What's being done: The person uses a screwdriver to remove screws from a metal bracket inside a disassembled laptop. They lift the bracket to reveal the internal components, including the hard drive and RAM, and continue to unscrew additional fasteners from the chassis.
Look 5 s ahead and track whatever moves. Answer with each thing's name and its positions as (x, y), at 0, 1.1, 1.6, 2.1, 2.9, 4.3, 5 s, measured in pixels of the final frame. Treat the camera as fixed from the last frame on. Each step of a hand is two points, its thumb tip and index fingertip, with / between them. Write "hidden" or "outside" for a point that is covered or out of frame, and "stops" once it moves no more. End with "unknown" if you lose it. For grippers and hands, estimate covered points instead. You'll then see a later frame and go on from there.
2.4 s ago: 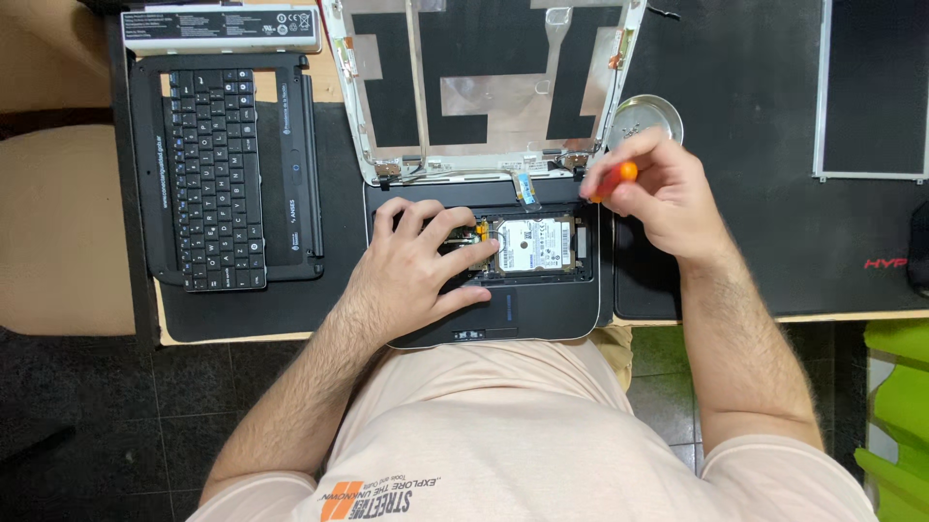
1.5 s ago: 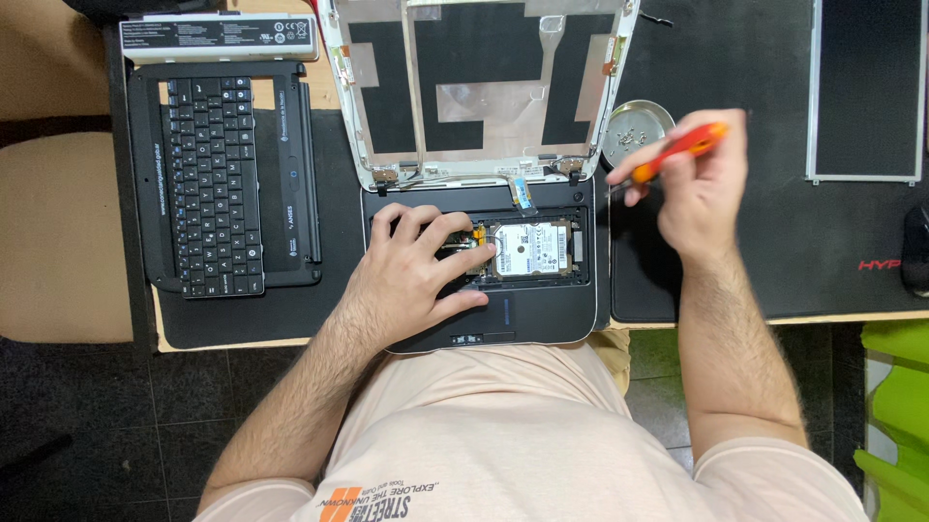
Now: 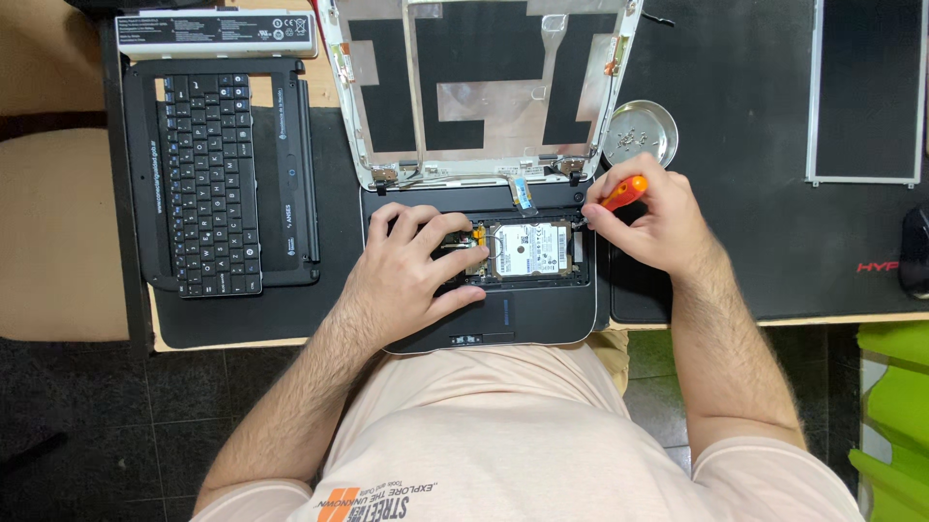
right hand: (585, 201)/(607, 192) (590, 206)/(627, 173) (624, 204)/(615, 205) (630, 206)/(607, 195) (637, 209)/(623, 188) (616, 209)/(618, 209) (588, 201)/(595, 191)

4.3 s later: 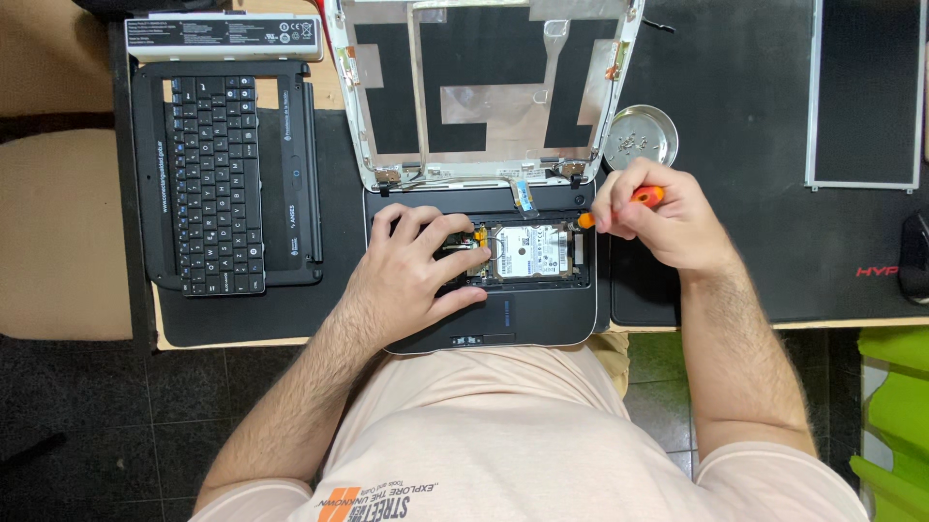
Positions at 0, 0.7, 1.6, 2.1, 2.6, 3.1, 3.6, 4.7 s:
red and orange screwdriver: (621, 206) (607, 197) (715, 128) (636, 260) (621, 264) (621, 261) (624, 261) (607, 274)
right hand: (617, 212)/(619, 212) (589, 204)/(597, 194) (684, 125)/(701, 129) (601, 263)/(648, 231) (586, 261)/(629, 239) (588, 259)/(633, 236) (593, 259)/(637, 238) (608, 278)/(598, 258)

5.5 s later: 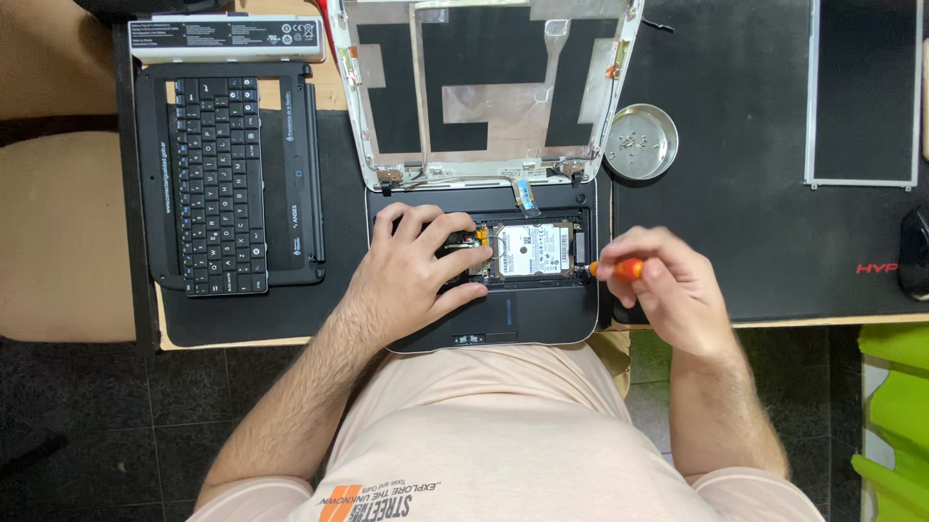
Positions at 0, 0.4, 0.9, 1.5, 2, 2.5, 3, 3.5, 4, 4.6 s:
red and orange screwdriver: (613, 270) (617, 273) (610, 269) (617, 271) (640, 252) (679, 198) (704, 140) (718, 153) (658, 197) (645, 255)
right hand: (651, 258)/(610, 254) (635, 279)/(627, 260) (638, 266)/(614, 262) (623, 276)/(622, 261) (674, 239)/(635, 245) (640, 200)/(688, 183) (687, 132)/(693, 131) (696, 151)/(686, 158) (627, 197)/(644, 200) (617, 261)/(666, 216)

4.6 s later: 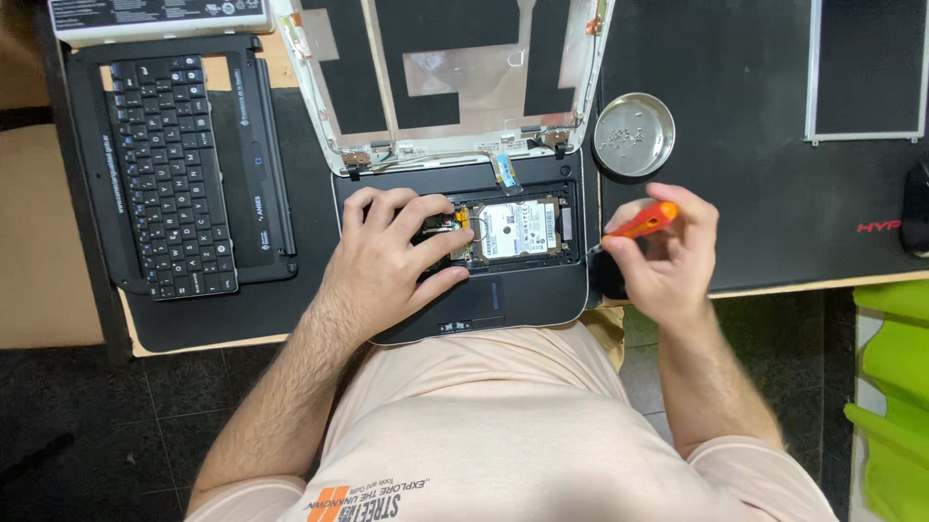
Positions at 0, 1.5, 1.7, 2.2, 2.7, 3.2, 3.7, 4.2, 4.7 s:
red and orange screwdriver: (636, 228) (599, 258) (601, 258) (610, 258) (605, 253) (608, 259) (602, 247) (601, 252) (612, 253)
right hand: (606, 235)/(656, 185) (613, 260)/(608, 251) (629, 261)/(612, 256) (625, 267)/(605, 238) (621, 250)/(586, 248) (613, 277)/(602, 244) (632, 239)/(583, 233) (615, 253)/(591, 244) (605, 269)/(604, 231)

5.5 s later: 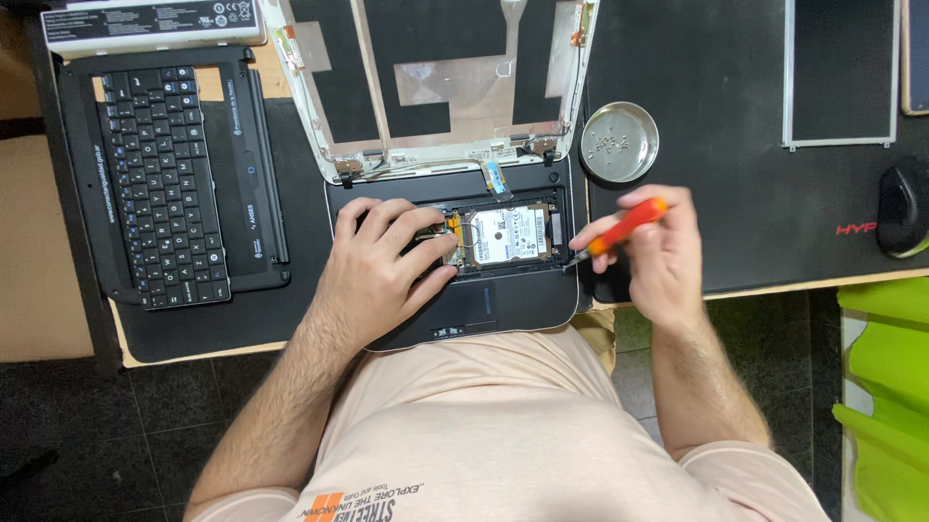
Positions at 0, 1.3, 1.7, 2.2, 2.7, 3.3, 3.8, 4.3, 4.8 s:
red and orange screwdriver: (620, 232) (520, 199) (488, 205) (482, 243) (474, 267) (481, 259) (479, 261) (469, 254) (476, 258)
right hand: (651, 225)/(629, 200) (504, 218)/(519, 173) (467, 223)/(471, 179) (465, 257)/(458, 228) (466, 289)/(449, 264) (484, 270)/(461, 275) (481, 275)/(455, 254) (474, 244)/(446, 267) (481, 274)/(459, 251)

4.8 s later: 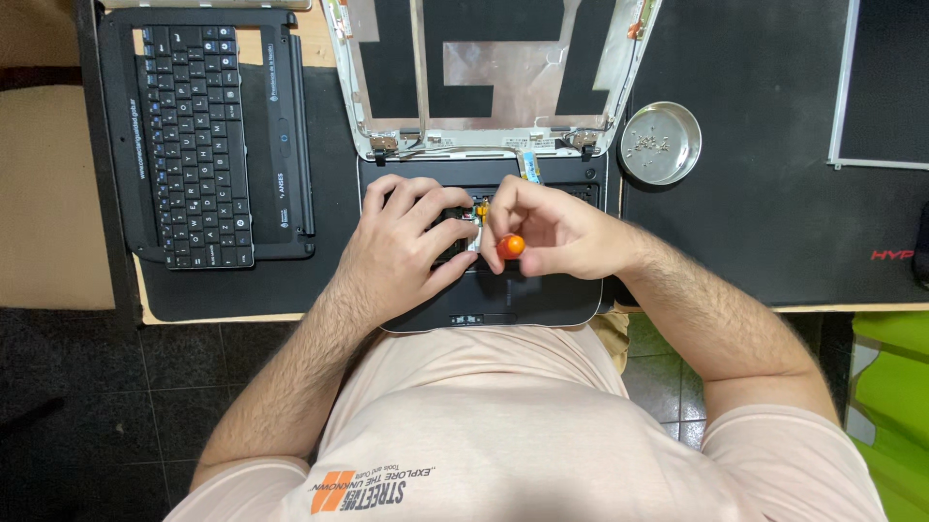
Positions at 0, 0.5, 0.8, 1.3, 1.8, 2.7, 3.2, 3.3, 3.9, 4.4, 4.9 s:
red and orange screwdriver: (508, 248) (496, 243) (506, 230) (642, 163) (737, 112) (515, 166) (512, 165) (510, 164) (516, 164) (520, 161) (523, 160)
left hand: (479, 246)/(468, 232) (475, 245)/(466, 233) (477, 246)/(466, 233) (461, 241)/(464, 232) (431, 231)/(457, 227) (477, 253)/(468, 234) stops
right hand: (513, 264)/(490, 239) (501, 234)/(476, 252) (492, 251)/(479, 244) (655, 166)/(639, 144) (689, 117)/(719, 114) (498, 190)/(502, 123) (495, 182)/(511, 139) stops

